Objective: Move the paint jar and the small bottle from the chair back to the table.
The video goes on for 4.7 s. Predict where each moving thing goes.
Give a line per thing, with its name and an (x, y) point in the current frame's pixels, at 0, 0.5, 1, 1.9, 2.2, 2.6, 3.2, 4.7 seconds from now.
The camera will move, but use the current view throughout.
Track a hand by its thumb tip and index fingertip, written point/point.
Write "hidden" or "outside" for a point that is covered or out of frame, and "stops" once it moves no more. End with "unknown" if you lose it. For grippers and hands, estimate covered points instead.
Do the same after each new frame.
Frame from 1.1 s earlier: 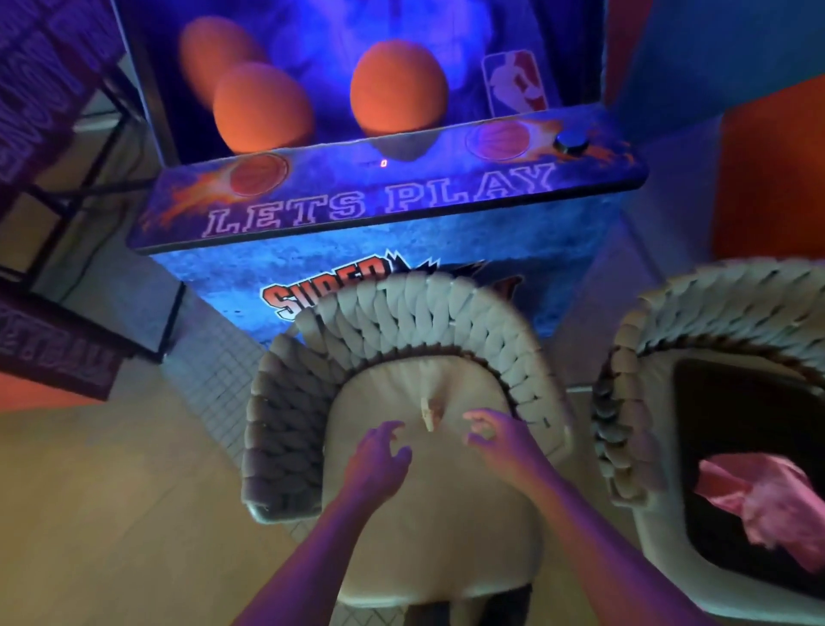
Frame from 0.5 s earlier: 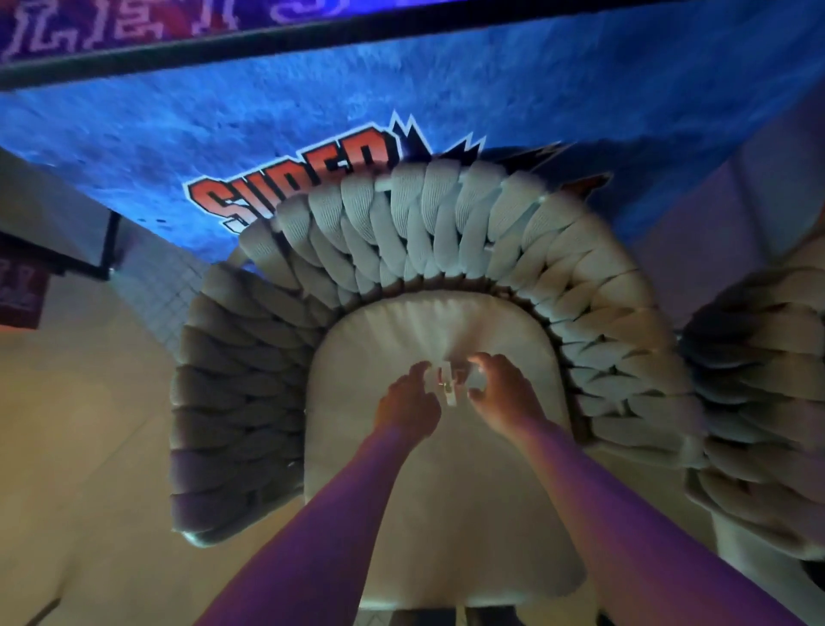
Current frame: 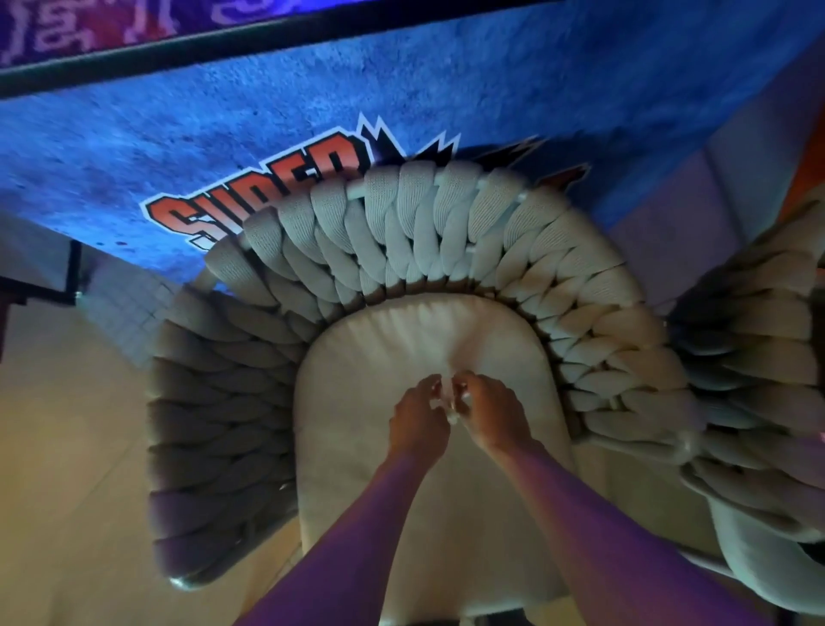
small spray bottle with white trigger: (450, 398) (500, 399) outside hidden hidden hidden hidden outside
left hand: (436, 409)/(441, 375) (492, 413)/(488, 379) outside unknown
right hand: (449, 400)/(451, 388) (517, 424)/(504, 388) outside unknown

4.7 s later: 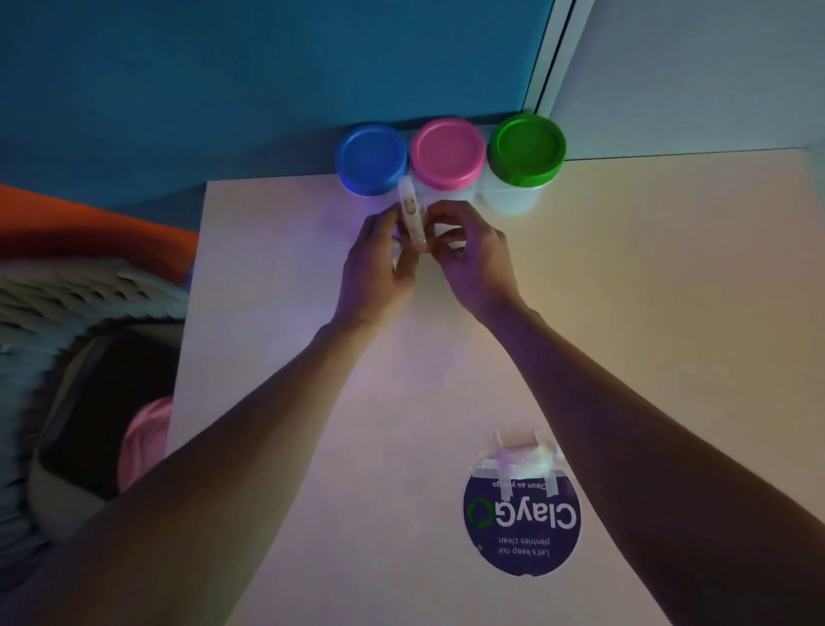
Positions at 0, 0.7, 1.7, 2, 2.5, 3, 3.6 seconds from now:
small spray bottle with white trigger: (412, 218) (303, 182) (308, 168) (308, 168) (308, 168) (317, 165) (346, 164)
joined three-jar set with blue, pink and green lids: (447, 165) (447, 165) (447, 165) (449, 165) (495, 163) (505, 161) (505, 161)
left hand: (418, 241)/(409, 209) (311, 202)/(292, 169) (343, 219)/(333, 189) (376, 225)/(351, 174) (427, 215)/(400, 166) (314, 199)/(308, 181) (330, 191)/(343, 162)
right hand: (431, 244)/(431, 218) (316, 208)/(303, 188) (503, 223)/(502, 197) (544, 175)/(565, 152) (591, 179)/(613, 155) (403, 247)/(396, 220) (351, 214)/(352, 165)

